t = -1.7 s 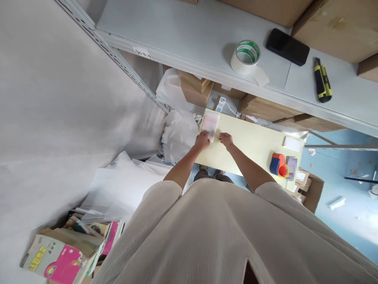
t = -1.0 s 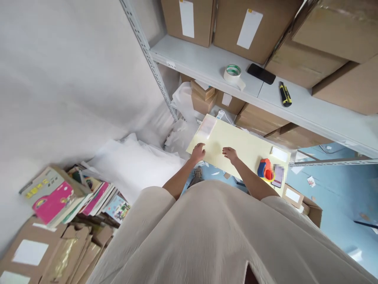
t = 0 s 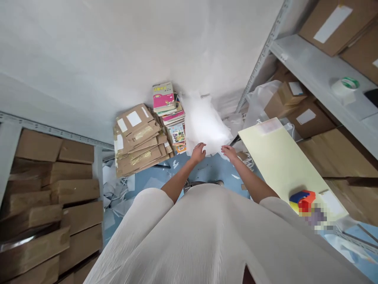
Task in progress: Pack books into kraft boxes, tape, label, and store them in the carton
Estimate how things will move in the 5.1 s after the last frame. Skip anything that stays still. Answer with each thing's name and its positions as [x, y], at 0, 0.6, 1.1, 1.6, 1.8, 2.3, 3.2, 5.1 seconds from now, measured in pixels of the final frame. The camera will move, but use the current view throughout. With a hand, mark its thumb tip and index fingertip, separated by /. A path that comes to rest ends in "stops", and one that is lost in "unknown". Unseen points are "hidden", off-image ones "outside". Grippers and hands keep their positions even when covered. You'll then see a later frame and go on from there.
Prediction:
small kraft box with white labels: [135, 124] [135, 124] [135, 126] [137, 127] [137, 130] [132, 129] [218, 120] [273, 150]
left hand: [204, 151]/[207, 145] [160, 153]/[162, 146] [141, 152]/[140, 144] [134, 152]/[133, 146] [132, 154]/[130, 150] [136, 152]/[133, 148] [207, 138]/[206, 126] [258, 144]/[262, 145]
right hand: [221, 148]/[222, 148] [172, 144]/[174, 144] [155, 136]/[156, 133] [157, 134]/[160, 130] [155, 135]/[157, 132] [149, 128]/[150, 124] [240, 136]/[245, 132] [265, 165]/[269, 163]

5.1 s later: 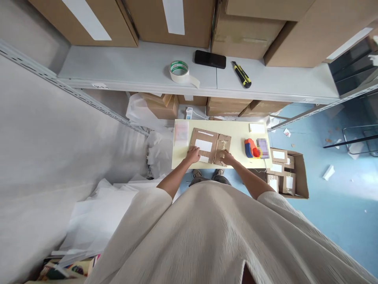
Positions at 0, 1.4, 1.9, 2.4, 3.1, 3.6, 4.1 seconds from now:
small kraft box with white labels: [210, 147] [212, 145] [217, 141] [218, 127] [219, 132] stops
left hand: [199, 155]/[201, 149] [199, 138]/[193, 134] [204, 133]/[200, 130] [207, 128]/[202, 121] [207, 136]/[207, 133] [206, 136]/[201, 118] [206, 134]/[206, 125]
right hand: [220, 159]/[219, 152] [227, 134]/[227, 135] [229, 125]/[224, 128] unknown

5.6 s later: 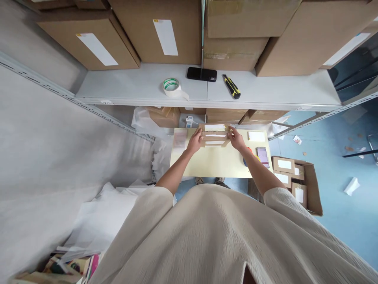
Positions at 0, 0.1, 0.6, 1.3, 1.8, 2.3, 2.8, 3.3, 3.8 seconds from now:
small kraft box with white labels: [215, 136] [215, 135] [218, 144] [213, 147] stops
orange and blue tape dispenser: [248, 157] [248, 157] [248, 157] [248, 157] [250, 155] [250, 156] [246, 152] [222, 133] [224, 133]
left hand: [202, 136]/[202, 128] [202, 134]/[203, 126] [206, 144]/[208, 136] [205, 150]/[207, 138] [208, 150]/[212, 143] stops
right hand: [227, 132]/[228, 127] [227, 131]/[228, 125] [230, 142]/[231, 135] [225, 145]/[225, 139] [240, 154]/[243, 152] [244, 158]/[246, 159] [250, 155]/[249, 155] [229, 136]/[226, 136] [222, 143]/[227, 136]

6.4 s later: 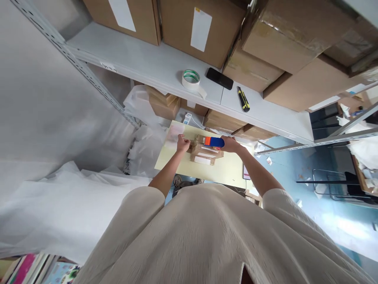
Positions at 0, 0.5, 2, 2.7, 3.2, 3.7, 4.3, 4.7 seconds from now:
small kraft box with white labels: [205, 153] [205, 152] [210, 150] stops
orange and blue tape dispenser: [213, 142] [213, 142] [235, 149] [234, 153] [229, 151] [227, 150] [236, 155] [236, 159]
left hand: [190, 142]/[186, 135] [194, 144]/[191, 138] [200, 150]/[203, 135] [200, 150]/[203, 134] [199, 151]/[205, 135] [200, 150]/[205, 134] [201, 151]/[204, 135] [203, 152]/[204, 136]
right hand: [218, 149]/[220, 143] [218, 150]/[220, 143] [241, 157]/[240, 151] [241, 161]/[237, 155] [233, 157]/[230, 150] [225, 157]/[224, 150] [235, 158]/[237, 159] [232, 159]/[233, 158]

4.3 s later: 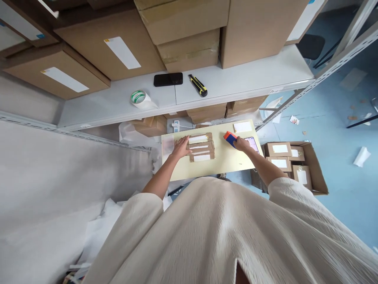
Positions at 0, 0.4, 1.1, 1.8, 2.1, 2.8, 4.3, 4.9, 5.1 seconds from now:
small kraft box with white labels: [201, 147] [201, 147] [197, 137] [201, 143] [200, 141] [198, 142] [201, 142] stops
orange and blue tape dispenser: [231, 139] [231, 143] [235, 147] stops
left hand: [192, 151]/[189, 135] [194, 151]/[190, 136] [190, 145]/[184, 132] [191, 149]/[188, 145] [192, 146]/[188, 142] [179, 144]/[180, 142] [172, 145]/[173, 140] [168, 150]/[164, 148] [169, 150]/[165, 148]
right hand: [231, 142]/[236, 141] [227, 144]/[229, 143] [207, 136]/[213, 123] unknown

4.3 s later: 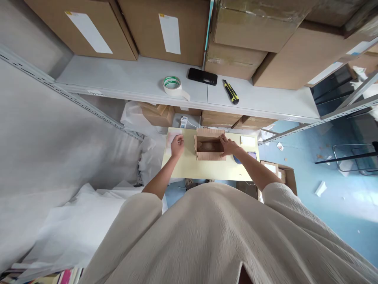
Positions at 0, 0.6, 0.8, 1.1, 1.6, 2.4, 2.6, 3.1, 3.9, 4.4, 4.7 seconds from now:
foam-wrapped pink book: [173, 137] [174, 140] [175, 140] [176, 140] [181, 125] [210, 147] [210, 147] [210, 147] hidden hidden hidden
left hand: [182, 141]/[184, 135] [171, 144]/[167, 142] [172, 144]/[168, 142] [174, 145]/[170, 142] [178, 133]/[172, 131] [206, 144]/[208, 140] [204, 141]/[205, 136] [192, 153]/[194, 142] [200, 146]/[201, 131] [202, 149]/[205, 137] [200, 150]/[206, 142]
right hand: [218, 158]/[218, 138] [219, 158]/[219, 138] [220, 158]/[219, 137] [221, 158]/[219, 137] [218, 158]/[217, 138] [225, 151]/[228, 134] [225, 150]/[230, 134] [226, 141]/[225, 141] [224, 140]/[225, 134] [223, 141]/[223, 134] [230, 146]/[229, 143]

